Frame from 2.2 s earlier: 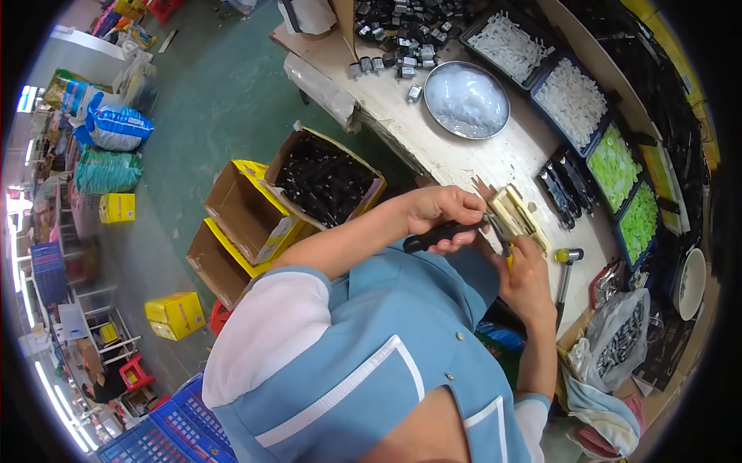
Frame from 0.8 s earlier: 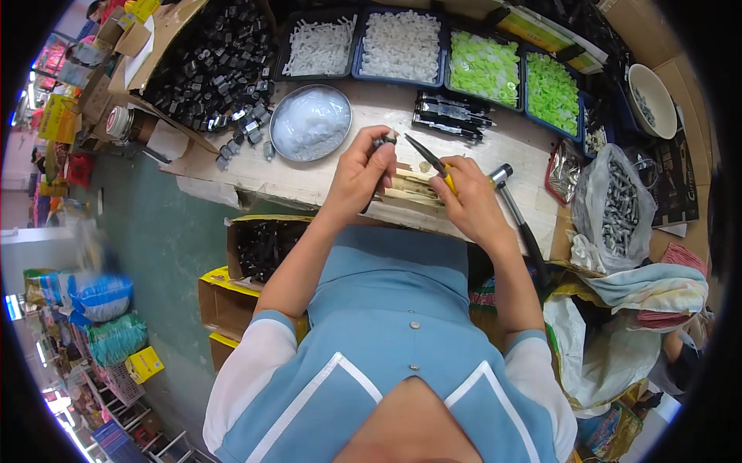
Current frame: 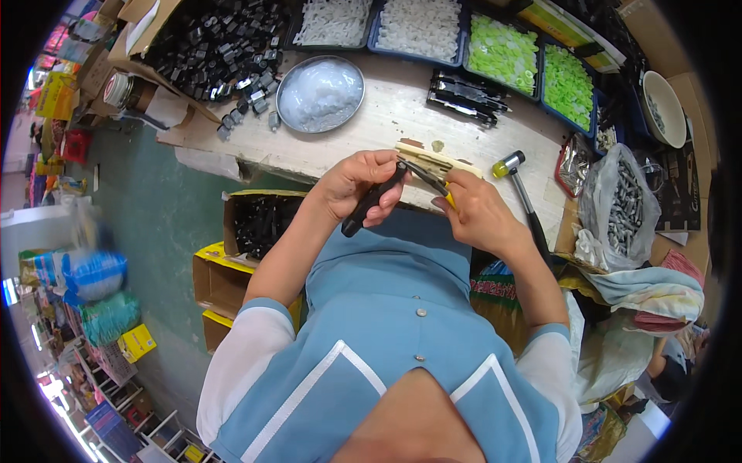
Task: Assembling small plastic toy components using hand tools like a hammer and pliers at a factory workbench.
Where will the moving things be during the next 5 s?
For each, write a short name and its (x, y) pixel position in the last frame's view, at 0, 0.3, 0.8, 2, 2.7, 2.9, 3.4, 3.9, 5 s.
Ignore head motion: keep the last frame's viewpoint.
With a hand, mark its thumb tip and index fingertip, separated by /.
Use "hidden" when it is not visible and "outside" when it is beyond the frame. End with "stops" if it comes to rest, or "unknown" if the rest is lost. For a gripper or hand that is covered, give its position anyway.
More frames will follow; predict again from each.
yellow-handled needle-nose pliers: (441, 188) (423, 193) (485, 175) (448, 166) (436, 191) (459, 184) (490, 171) (442, 155) (413, 193)
black stapler-like plastic and metal part: (373, 199) (316, 233) hidden hidden hidden hidden hidden hidden hidden
black stapler-like plastic and metal part: (461, 111) (461, 111) (470, 114) (399, 151) (296, 220) hidden hidden hidden hidden
black stapler-like plastic and metal part: hidden hidden hidden (464, 114) (464, 114) (464, 114) (426, 96) (385, 148) (340, 222)
left hand: (392, 162)/(406, 173) (342, 214)/(344, 211) (463, 117)/(462, 100) (420, 147)/(415, 135) (320, 215)/(319, 197) (396, 170)/(389, 158) (432, 91)/(435, 75) (402, 135)/(403, 123) (370, 189)/(382, 196)
right hand: (437, 201)/(450, 200) (419, 207)/(431, 199) (480, 189)/(488, 184) (442, 179)/(452, 178) (432, 208)/(443, 201) (453, 200)/(462, 197) (483, 183)/(491, 181) (436, 167)/(445, 160) (417, 212)/(428, 204)

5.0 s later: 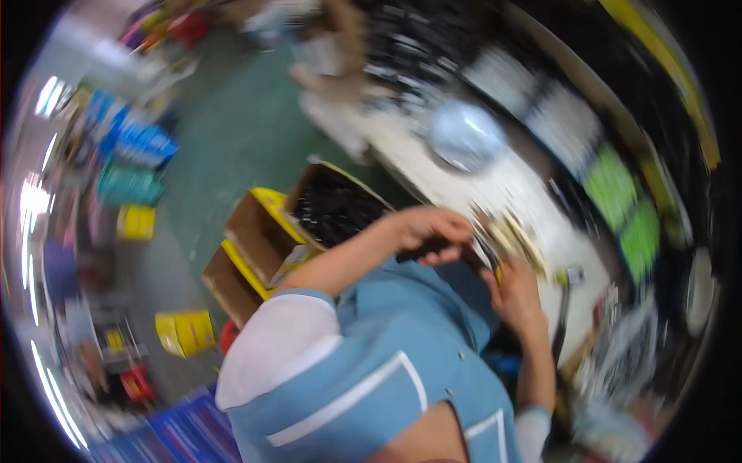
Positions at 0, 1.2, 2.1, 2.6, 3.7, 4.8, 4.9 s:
yellow-handled needle-nose pliers: (493, 258) (563, 293) (529, 181) (512, 76) (552, 134) (534, 256) (534, 256)
black stapler-like plastic and metal part: hidden (572, 208) (432, 184) (426, 186) (464, 182) (508, 228) (509, 227)
black stapler-like plastic and metal part: hidden (584, 237) (548, 225) stops
left hand: (468, 236)/(471, 246) (580, 230)/(579, 225) (448, 167)/(452, 155) (446, 173)/(454, 168) (487, 169)/(496, 161) (521, 237)/(523, 225) (522, 235)/(524, 224)
right hand: (487, 275)/(499, 273) (554, 300)/(561, 294) (519, 179)/(529, 188) (509, 81)/(520, 79) (544, 137)/(548, 145) (526, 268)/(534, 257) (526, 269)/(534, 256)

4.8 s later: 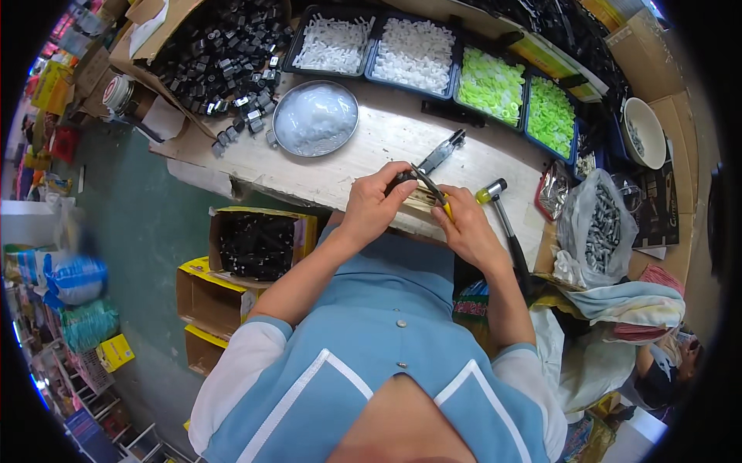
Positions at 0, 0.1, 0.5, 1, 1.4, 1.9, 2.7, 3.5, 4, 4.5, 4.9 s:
yellow-handled needle-nose pliers: (438, 194) (438, 194) (441, 198) (437, 199) (429, 212) (416, 205) (489, 200) (429, 202) (423, 207) (422, 207) (412, 227)
black stapler-like plastic and metal part: (394, 185) (393, 185) (391, 187) (388, 190) (361, 224) (292, 253) hidden hidden hidden hidden hidden
black stapler-like plastic and metal part: (441, 153) (441, 153) (441, 153) (441, 153) (441, 153) (441, 153) (412, 145) (376, 193) (372, 197) (373, 194) (350, 245)
left hand: (412, 186)/(409, 172) (412, 184)/(410, 171) (411, 188)/(411, 173) (409, 191)/(409, 174) (390, 193)/(397, 195) (313, 232)/(306, 220) (433, 120)/(433, 106) (387, 190)/(389, 181) (390, 193)/(391, 177) (389, 189)/(390, 182) (360, 213)/(376, 226)
right hand: (436, 210)/(439, 195) (437, 211)/(439, 193) (437, 216)/(440, 204) (433, 216)/(438, 205) (426, 229)/(439, 227) (414, 218)/(418, 209) (483, 207)/(482, 199) (427, 213)/(428, 202) (419, 217)/(425, 206) (418, 219)/(427, 215) (415, 242)/(426, 235)

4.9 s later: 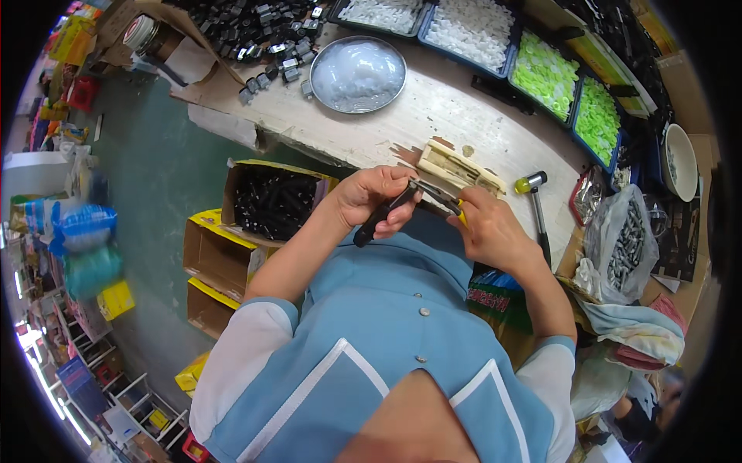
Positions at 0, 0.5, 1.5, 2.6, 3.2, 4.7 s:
yellow-handled needle-nose pliers: (452, 205) (470, 189) (506, 178) (480, 167) (469, 197) (579, 229)
black stapler-like plastic and metal part: (385, 213) (295, 208) hidden hidden hidden hidden
black stapler-like plastic and metal part: (503, 95) (503, 95) (440, 135) (436, 143) (402, 195) hidden
left hand: (403, 180)/(417, 197) (316, 193)/(304, 189) (456, 123)/(462, 108) (457, 148)/(457, 124) (425, 163)/(437, 177) (266, 215)/(262, 213)
right hand: (452, 221)/(465, 216) (463, 203)/(475, 198) (500, 191)/(506, 184) (474, 181)/(481, 172) (467, 216)/(479, 214) (571, 222)/(573, 237)

